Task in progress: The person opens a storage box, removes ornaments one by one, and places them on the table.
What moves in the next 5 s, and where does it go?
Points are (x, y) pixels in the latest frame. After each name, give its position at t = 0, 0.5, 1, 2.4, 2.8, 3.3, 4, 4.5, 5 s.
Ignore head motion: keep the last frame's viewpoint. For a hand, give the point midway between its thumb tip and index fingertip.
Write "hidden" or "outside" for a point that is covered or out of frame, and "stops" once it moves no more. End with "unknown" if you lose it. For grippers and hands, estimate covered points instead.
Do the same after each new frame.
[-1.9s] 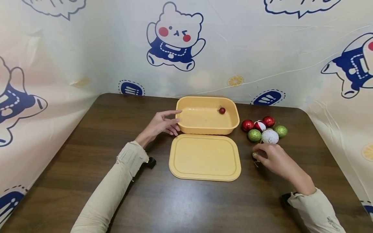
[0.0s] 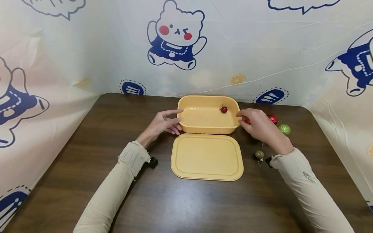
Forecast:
small red ball ornament: (224, 109) (224, 109) (224, 109) (227, 109) (231, 108) (241, 111) (261, 130) (276, 144) hidden
right hand: (232, 119) (226, 111) (222, 107) (220, 110) (224, 109) (234, 111) (254, 131) (268, 145) unknown

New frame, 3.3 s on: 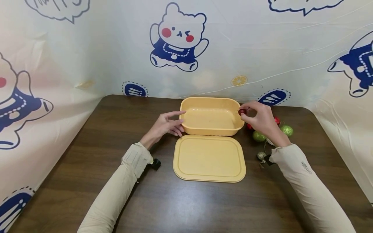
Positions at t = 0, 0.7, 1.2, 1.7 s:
small red ball ornament: (242, 112) (263, 131) (278, 145) hidden
right hand: (236, 112) (256, 132) (270, 146) unknown

